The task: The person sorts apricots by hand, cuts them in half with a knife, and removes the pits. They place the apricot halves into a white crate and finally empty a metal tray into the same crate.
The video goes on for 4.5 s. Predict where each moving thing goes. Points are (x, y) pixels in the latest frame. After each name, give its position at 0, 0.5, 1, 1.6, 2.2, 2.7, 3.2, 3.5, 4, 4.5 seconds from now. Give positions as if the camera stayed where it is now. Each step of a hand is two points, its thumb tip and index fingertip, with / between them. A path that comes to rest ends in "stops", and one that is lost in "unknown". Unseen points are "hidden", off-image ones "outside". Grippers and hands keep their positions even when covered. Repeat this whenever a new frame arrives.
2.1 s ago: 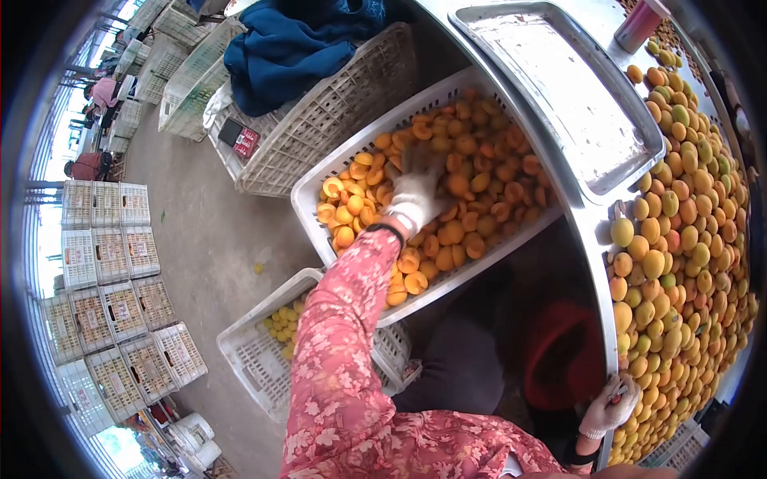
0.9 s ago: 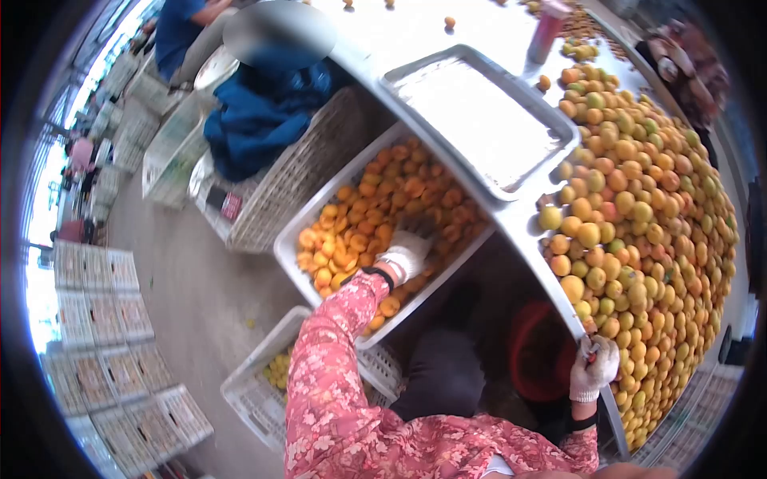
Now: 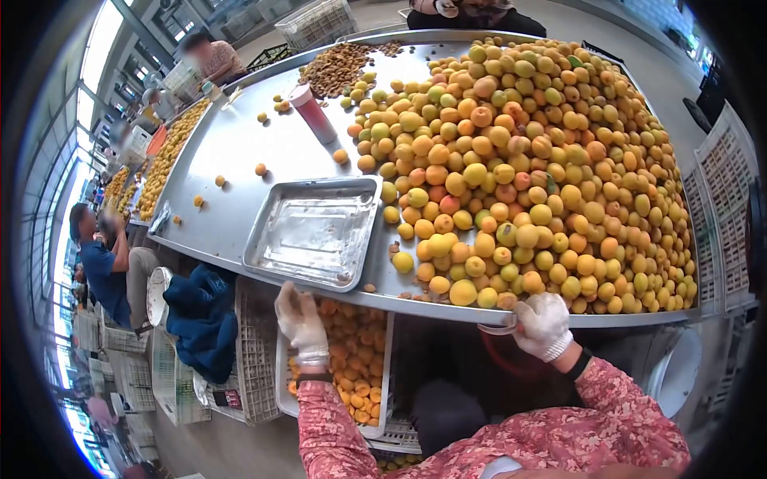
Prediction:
red-handled knife: (501, 327) (537, 318) (566, 323) (597, 328) (626, 356) (596, 386) (600, 376) (607, 362) (599, 353) (593, 358)
left hand: (313, 292)/(296, 283) (384, 273)/(367, 251) (523, 351)/(524, 347) (515, 289)/(511, 264) (527, 294)/(521, 276) (409, 454)/(396, 449) (491, 355)/(481, 346) (525, 305)/(496, 292) (530, 288)/(502, 282) (552, 308)/(514, 279)
right hand: (518, 322)/(516, 306) (539, 321)/(545, 316) (664, 325)/(658, 328) (587, 338)/(592, 330) (615, 374)/(623, 365) (592, 404)/(591, 397) (593, 395)/(595, 387) (600, 382)/(601, 374) (594, 373)/(593, 369) (590, 377)/(593, 371)

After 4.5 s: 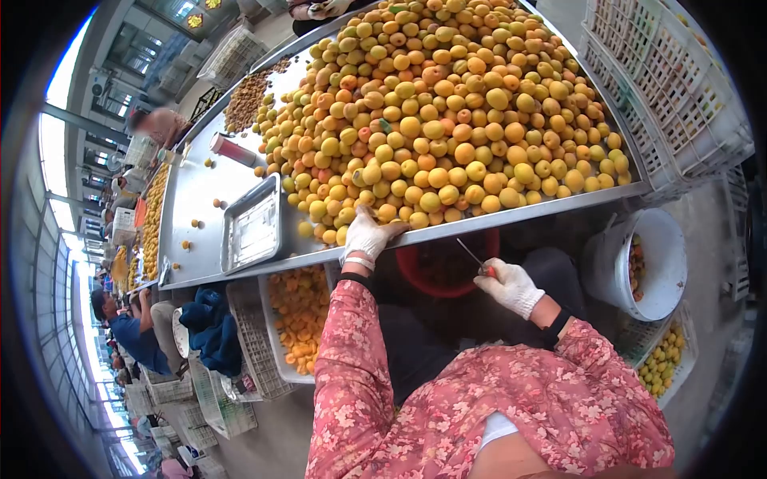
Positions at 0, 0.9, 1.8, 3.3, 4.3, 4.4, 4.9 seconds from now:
red-handled knife: (477, 261) (477, 262) (472, 271) (395, 166) (321, 198) (320, 192) (330, 200)
greenish apricot: hidden (366, 200) (356, 396) hidden hidden hidden hidden
left hand: (404, 225)/(369, 212) (390, 224)/(372, 207) (355, 394)/(352, 390) (323, 211)/(331, 203) (299, 239)/(304, 231) (302, 237)/(306, 229) (310, 228)/(322, 210)
right hand: (477, 280)/(487, 275) (475, 282)/(484, 275) (472, 290)/(480, 281) (392, 181)/(399, 166) (336, 194)/(327, 188) (334, 194)/(327, 184) (327, 213)/(325, 207)

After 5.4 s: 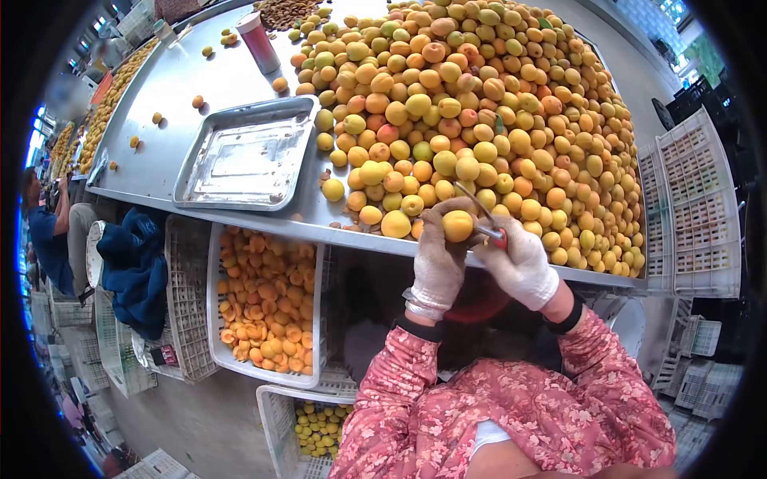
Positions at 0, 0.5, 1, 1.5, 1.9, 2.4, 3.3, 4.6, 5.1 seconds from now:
red-handled knife: (487, 218) (491, 197) (486, 215) (480, 226) (491, 232) (475, 250) (470, 239) stops
orange apricot: (457, 225) (473, 226) (465, 233) (467, 242) (458, 240) (457, 243) (456, 226) (455, 226) (457, 232)
left hand: (440, 214)/(469, 206) (461, 221)/(475, 207) (439, 218)/(468, 213) (462, 235)/(472, 231) (438, 235)/(467, 227) (429, 232)/(474, 232) (432, 226)/(458, 210) (434, 225)/(466, 216) (444, 227)/(470, 223)
right hand: (479, 247)/(481, 226) (485, 227)/(484, 220) (490, 240)/(486, 234) (478, 249)/(482, 243) (495, 257)/(486, 273) (472, 278)/(482, 268) (466, 265)/(479, 253) (468, 265)/(472, 245) (468, 263)/(478, 248)

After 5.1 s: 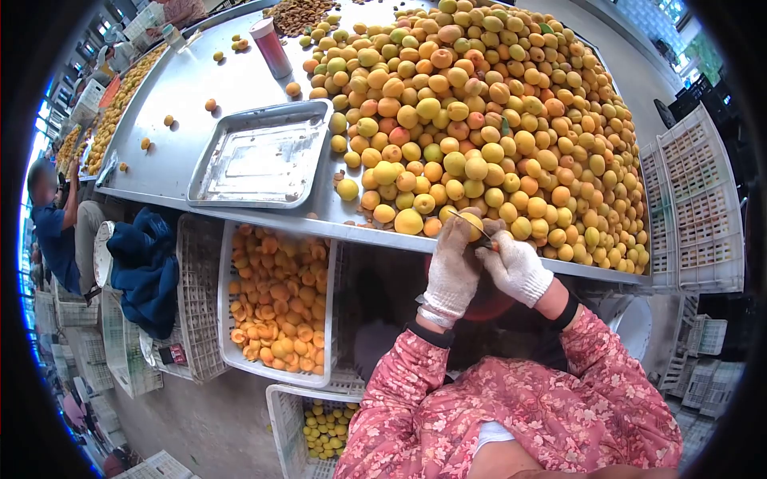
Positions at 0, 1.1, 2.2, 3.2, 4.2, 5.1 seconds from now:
red-handled knife: (482, 235) (505, 248) (489, 238) (516, 218) (561, 188) (580, 199)
orange apricot: (469, 226) (496, 233) (486, 233) (493, 245) (498, 250) (518, 268)
left hand: (456, 222)/(481, 218) (503, 246)/(496, 216) (491, 246)/(491, 219) (503, 256)/(494, 223) (509, 258)/(501, 236) (515, 262)/(522, 253)
right hand: (479, 256)/(488, 243) (500, 260)/(509, 237) (493, 262)/(492, 218) (507, 232)/(506, 238) (524, 196)/(526, 191) (566, 195)/(559, 206)

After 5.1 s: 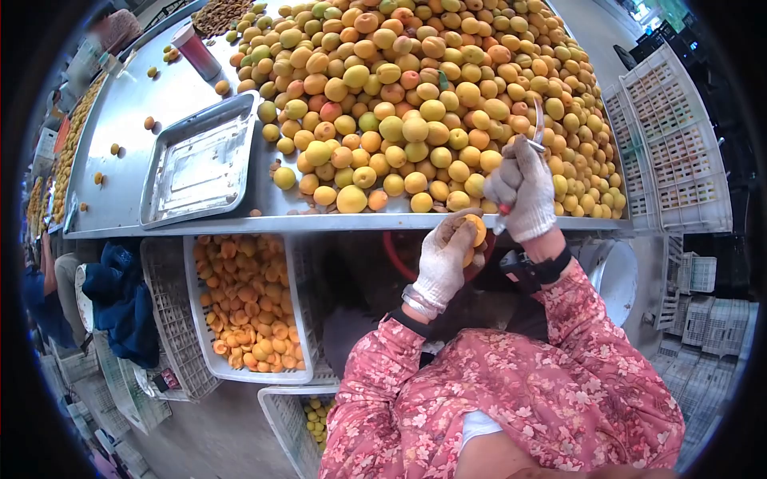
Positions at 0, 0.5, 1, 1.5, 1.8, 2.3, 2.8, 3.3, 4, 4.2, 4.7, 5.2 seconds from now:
red-handled knife: (535, 146) (452, 245) (427, 219) (270, 182) (226, 144) (378, 179) (350, 159) (408, 168) (406, 216) (407, 213) (411, 237) (415, 231)
orange apricot: (472, 232) (442, 230) (410, 227) (282, 205) (189, 186) stops
large yellow apricot: (351, 200) (351, 200) (351, 200) (351, 200) (351, 200) (351, 200) (351, 183) (378, 202) (391, 220) (395, 222) (400, 227) (390, 223)
left hand: (470, 225)/(477, 214) (426, 214)/(456, 212) (369, 215)/(401, 198) (337, 228)/(357, 216) (363, 221)/(381, 211) (435, 234)/(424, 225) (385, 214)/(374, 204) (339, 205)/(371, 192) (369, 218)/(382, 204) (372, 220)/(386, 209) (357, 220)/(396, 205) (347, 227)/(385, 206)
right hand: (517, 143)/(511, 157) (453, 257)/(451, 226) (410, 243)/(402, 213) (269, 214)/(276, 201) (223, 170)/(231, 163) (382, 193)/(367, 176) (357, 198)/(349, 180) (410, 201)/(407, 205) (404, 240)/(417, 225) (405, 239)/(420, 227) (421, 238)/(427, 268) (416, 259)/(423, 248)

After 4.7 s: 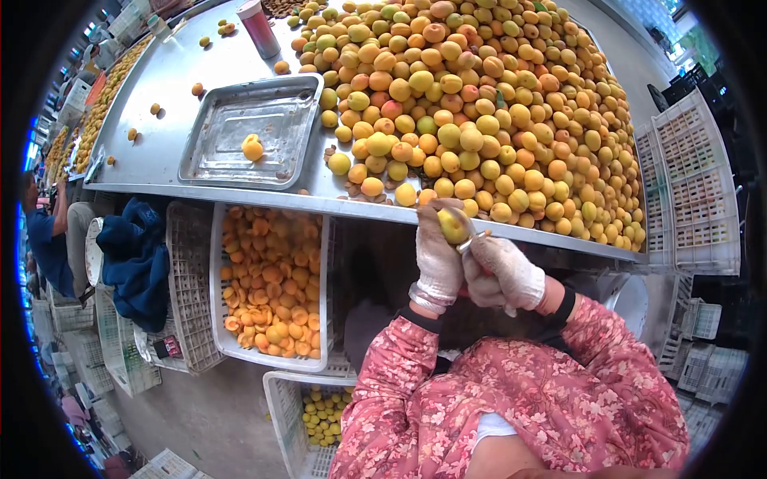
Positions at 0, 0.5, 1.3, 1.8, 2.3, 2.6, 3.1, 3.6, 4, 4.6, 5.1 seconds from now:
red-handled knife: (467, 234) (468, 230) (480, 234) (481, 229) (481, 232) (483, 234) (471, 229) (466, 230) (489, 247) (504, 229) (516, 213)
large yellow apricot: (453, 225) (445, 219) (461, 214) (465, 212) (464, 215) (462, 217) (458, 218) (459, 224) (474, 228) (478, 229) (461, 215)
left hand: (419, 211)/(453, 203) (411, 215)/(443, 203) (432, 207)/(475, 200) (452, 212)/(460, 190) (448, 209)/(468, 195) (429, 203)/(476, 205) (467, 215)/(461, 196) (471, 228)/(465, 203) (489, 239)/(484, 205) (485, 242)/(485, 208) (467, 217)/(463, 196)
right hand: (477, 235)/(477, 265) (466, 256)/(472, 247) (471, 253)/(479, 231) (471, 251)/(480, 239) (473, 253)/(478, 230) (473, 251)/(477, 228) (467, 246)/(475, 232) (468, 255)/(460, 249) (476, 259)/(480, 234) (483, 252)/(481, 211) (494, 236)/(498, 201)

